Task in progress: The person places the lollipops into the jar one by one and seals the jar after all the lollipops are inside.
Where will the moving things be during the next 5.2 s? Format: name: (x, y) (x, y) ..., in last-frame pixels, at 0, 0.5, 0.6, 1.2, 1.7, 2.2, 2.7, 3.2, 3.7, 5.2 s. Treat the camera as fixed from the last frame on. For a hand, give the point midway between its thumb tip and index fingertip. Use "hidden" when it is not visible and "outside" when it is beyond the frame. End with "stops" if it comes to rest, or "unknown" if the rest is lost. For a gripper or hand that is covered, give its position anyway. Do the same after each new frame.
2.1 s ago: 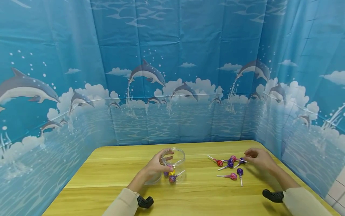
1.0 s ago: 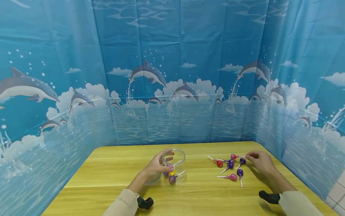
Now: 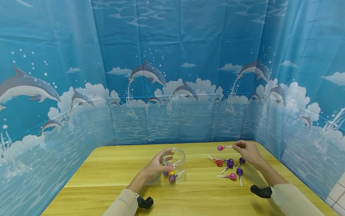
pink lollipop: (222, 148) (209, 145) (207, 146) (194, 148) (179, 153) (174, 158) (181, 168) stops
right hand: (237, 146) (225, 143) (223, 143) (210, 145) (194, 148) (185, 151) (184, 150) (189, 150) (203, 151) (221, 173)

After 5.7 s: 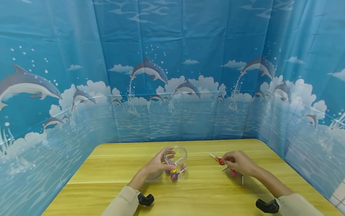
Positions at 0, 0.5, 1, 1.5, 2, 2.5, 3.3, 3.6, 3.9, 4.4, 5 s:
pink lollipop: (233, 172) (222, 164) (213, 158) (205, 154) (195, 146) (172, 151) (167, 161) (170, 164) stops
right hand: (228, 162) (232, 156) (226, 152) (219, 148) (208, 141) (184, 144) (171, 152) (173, 148) (182, 148) (200, 150) (223, 157)

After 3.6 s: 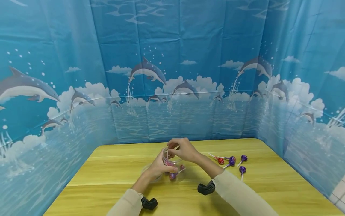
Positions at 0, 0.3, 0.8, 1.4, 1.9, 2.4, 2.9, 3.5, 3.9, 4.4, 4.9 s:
purple lollipop: (243, 171) (243, 171) (243, 171) (243, 171) (243, 171) (243, 168) (239, 166) (223, 153) (205, 146) (183, 147) (176, 153)
right hand: (173, 148) (181, 148) (199, 150) (223, 157) (246, 174) (252, 177) (254, 173) (238, 157) (220, 148) (198, 146) (187, 148)

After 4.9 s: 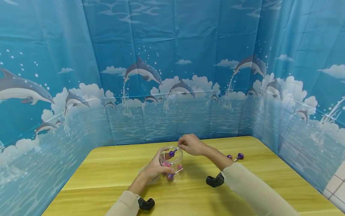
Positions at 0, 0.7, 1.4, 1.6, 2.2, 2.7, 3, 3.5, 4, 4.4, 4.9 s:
purple lollipop: (172, 153) (170, 164) stops
purple lollipop: (240, 157) (240, 157) (240, 157) (240, 157) hidden hidden hidden hidden hidden hidden (217, 145)
right hand: (183, 147) (176, 157) (178, 151) (184, 148) (202, 147) (223, 147) (233, 153) (238, 163) (238, 156) (236, 145) (226, 137)

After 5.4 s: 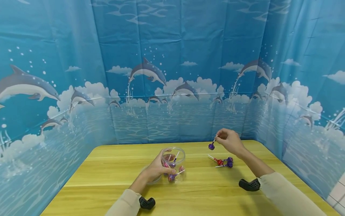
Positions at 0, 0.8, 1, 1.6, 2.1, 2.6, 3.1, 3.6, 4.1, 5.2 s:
purple lollipop: (212, 145) (197, 146) (194, 146) (184, 147) (172, 154) (168, 163) hidden hidden hidden hidden
right hand: (221, 138) (206, 138) (203, 139) (193, 139) (179, 146) (172, 156) (170, 156) (172, 156) (180, 153) (214, 151)

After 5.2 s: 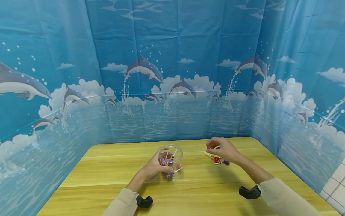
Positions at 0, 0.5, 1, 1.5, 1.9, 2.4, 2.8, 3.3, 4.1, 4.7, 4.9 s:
purple lollipop: (226, 163) hidden hidden hidden (225, 164) (218, 159) (209, 154) (200, 149) (178, 150) (174, 157) (175, 168)
right hand: (212, 149) (220, 158) (219, 165) (218, 163) (223, 157) (225, 151) (220, 149) (214, 145) (191, 143) (182, 150) (181, 150)

